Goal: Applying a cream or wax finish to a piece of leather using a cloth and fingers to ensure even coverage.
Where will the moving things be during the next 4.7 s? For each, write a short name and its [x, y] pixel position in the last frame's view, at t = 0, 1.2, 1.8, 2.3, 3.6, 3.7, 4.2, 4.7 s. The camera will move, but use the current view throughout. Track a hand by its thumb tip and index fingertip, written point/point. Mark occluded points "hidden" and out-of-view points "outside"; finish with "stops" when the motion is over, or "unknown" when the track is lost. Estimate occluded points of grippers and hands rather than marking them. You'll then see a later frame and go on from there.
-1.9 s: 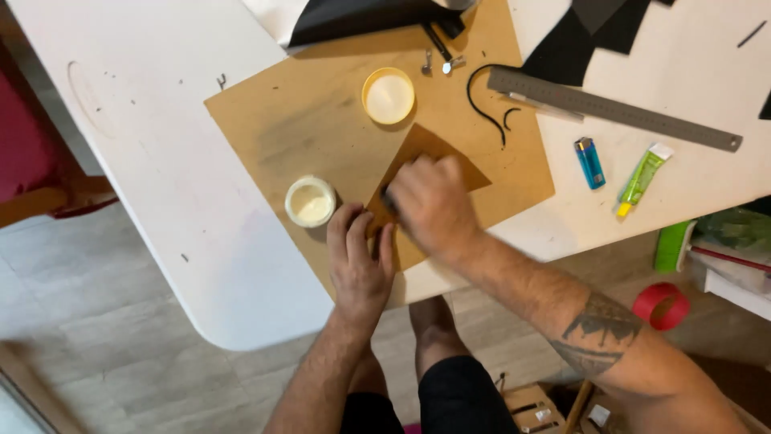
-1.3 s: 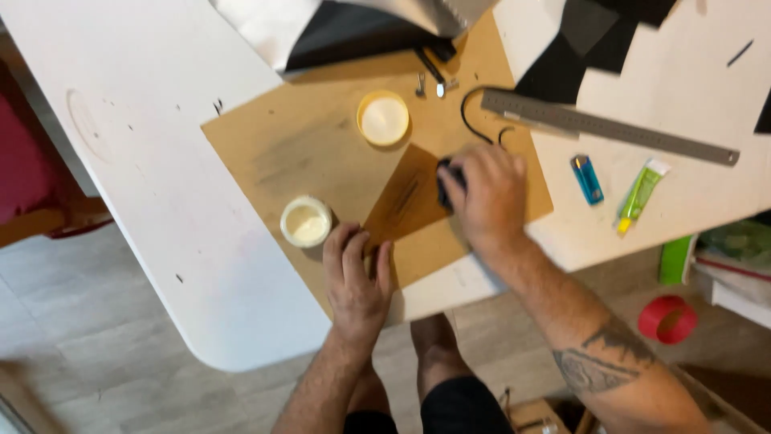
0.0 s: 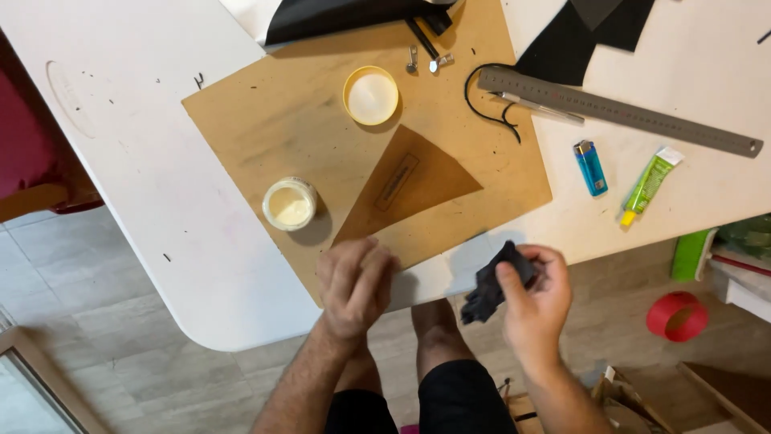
brown triangular leather piece: [407, 184] [419, 184] [416, 189] [369, 286] outside stops
black cloth: [496, 281] [487, 260] [475, 228] [457, 252] outside outside outside outside
left hand: [391, 257]/[385, 252] [390, 223]/[369, 202] [394, 233]/[371, 204] [340, 319]/[329, 297] outside outside outside outside
right hand: [502, 265]/[522, 254] [466, 269]/[483, 248] [455, 230]/[468, 207] [443, 257]/[449, 236] [59, 8]/outside outside outside outside

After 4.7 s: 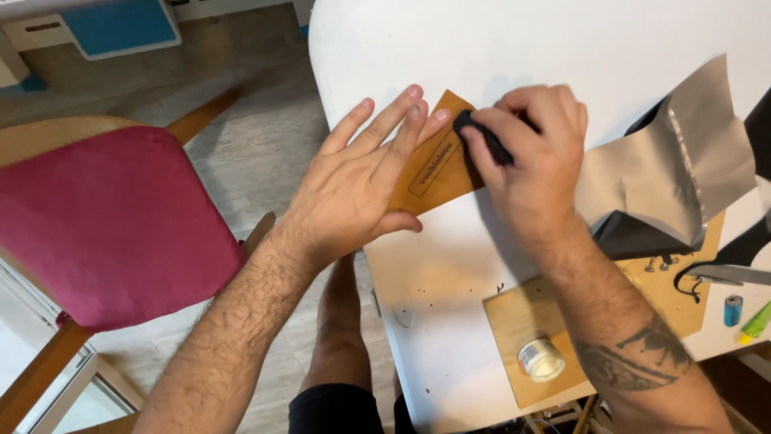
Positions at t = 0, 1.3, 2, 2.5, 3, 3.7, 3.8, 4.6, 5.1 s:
black cloth: [484, 136] [516, 299] [483, 362] [458, 371] hidden hidden hidden hidden hidden
left hand: [423, 231]/[419, 110] [478, 309]/[467, 200] [470, 345]/[493, 348] [447, 357]/[462, 357] [406, 259]/[408, 254] [401, 244]/[397, 251] [406, 246]/[397, 251] [406, 243]/[399, 244] [410, 240]/[403, 237]
right hand: [468, 120]/[476, 117] [540, 285]/[526, 297] [526, 408]/[549, 376] [542, 401]/[551, 370] [465, 263]/[466, 244] [442, 163]/[437, 153] [429, 184]/[416, 174] [451, 148]/[458, 154] [457, 150]/[478, 182]

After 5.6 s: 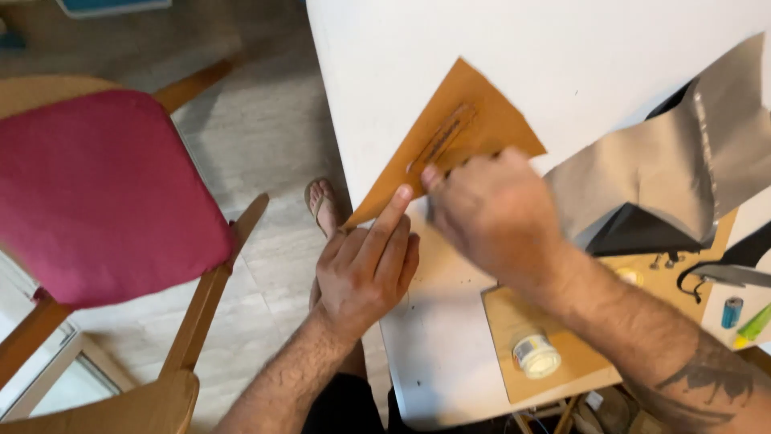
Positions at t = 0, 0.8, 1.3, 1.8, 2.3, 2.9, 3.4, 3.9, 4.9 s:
black cloth: hidden hidden hidden hidden hidden hidden [450, 315] [474, 297] [492, 135]
left hand: [411, 232]/[402, 223] [410, 234]/[404, 225] [412, 237]/[405, 225] [410, 232]/[406, 222] [410, 236]/[403, 226] [416, 240]/[402, 228] [447, 290]/[453, 266] [449, 294]/[453, 265] [427, 207]/[431, 175]
right hand: [429, 180]/[453, 214] [470, 126]/[492, 159] [449, 170]/[434, 149] [440, 176]/[425, 164] [424, 184]/[429, 186] [559, 206]/[543, 189] [451, 360]/[460, 366] [520, 304]/[512, 298] [482, 135]/[486, 133]

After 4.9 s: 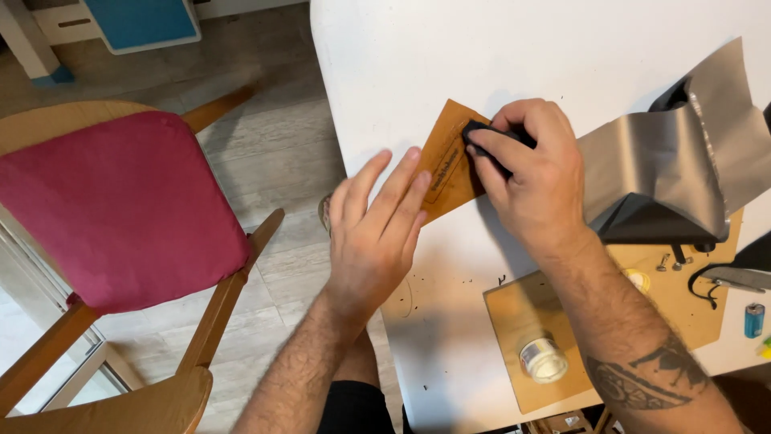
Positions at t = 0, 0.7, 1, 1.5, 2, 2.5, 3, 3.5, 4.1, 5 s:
black cloth: [484, 135] [443, 199] [443, 208] [497, 224] [473, 198] [467, 217] [470, 244] [500, 223] [439, 183] [546, 220]
left hand: [425, 203]/[427, 172] [424, 216]/[406, 137] [428, 216]/[410, 141] [426, 218]/[413, 141] [429, 235]/[425, 112] [438, 236]/[423, 107] [421, 239]/[421, 113] [428, 241]/[422, 111] [433, 240]/[423, 119] [430, 241]/[423, 119]
right hand: [475, 136]/[478, 133] [434, 198]/[465, 214] [441, 207]/[447, 213] [471, 179]/[472, 179] [452, 150]/[455, 145] [453, 163]/[464, 179] [427, 171]/[439, 175] [470, 171]/[476, 167] [444, 168]/[444, 175] [434, 199]/[440, 208]

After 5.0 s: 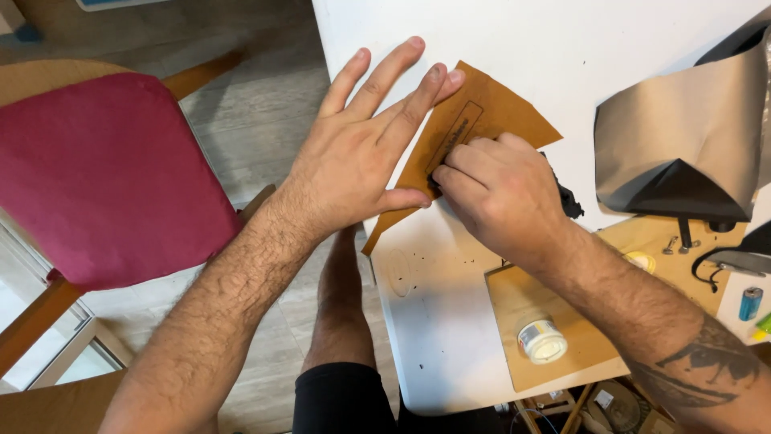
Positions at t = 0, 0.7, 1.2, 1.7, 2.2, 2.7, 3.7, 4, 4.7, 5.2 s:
brown triangular leather piece: [460, 133] [460, 133] [460, 133] [460, 133] [460, 133] [558, 170] [582, 326] [585, 334] [488, 365] [468, 372]
black cloth: [559, 197] [461, 129] [492, 190] [471, 205] [459, 213] [517, 346] [525, 234] stops
left hand: [435, 216]/[437, 74] [430, 215]/[442, 81] [425, 213]/[437, 77] [427, 209]/[445, 73] [424, 229]/[445, 77] [484, 222]/[449, 149] [505, 335]/[505, 319] [508, 337]/[509, 324] [437, 362]/[431, 352] [429, 362]/[418, 351]
right hand: [443, 170]/[448, 180] [462, 120]/[456, 129] [476, 102]/[468, 120] [461, 119]/[448, 138] [467, 225]/[465, 220] [609, 283]/[616, 281] [524, 379]/[542, 345] [535, 388]/[545, 350] [469, 379]/[455, 334] [479, 364]/[462, 309]

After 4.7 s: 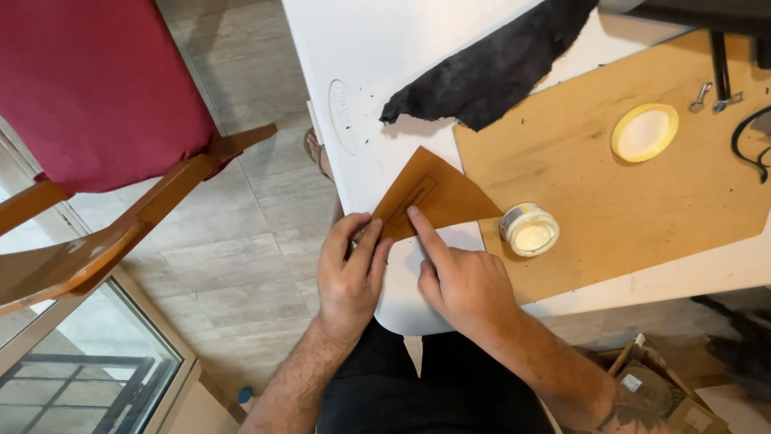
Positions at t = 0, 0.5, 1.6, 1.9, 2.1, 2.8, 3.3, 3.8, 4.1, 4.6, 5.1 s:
brown triangular leather piece: [428, 197] [405, 198] [401, 200] [410, 198] [412, 199] [417, 203] [414, 204] [421, 198] [426, 203] [424, 201] [432, 202]
left hand: [389, 233]/[380, 217] [379, 231]/[366, 216] [376, 233]/[362, 217] [378, 233]/[364, 216] [380, 233]/[366, 217] [381, 238]/[368, 218] stops
right hand: [430, 263]/[416, 209] [445, 249]/[429, 187] [442, 246]/[442, 171] [408, 280]/[392, 221] [408, 274]/[390, 216] [408, 277]/[387, 221] [439, 241]/[436, 172] [419, 274]/[399, 217] [412, 266]/[384, 213] [431, 249]/[413, 190] [421, 254]/[404, 201]

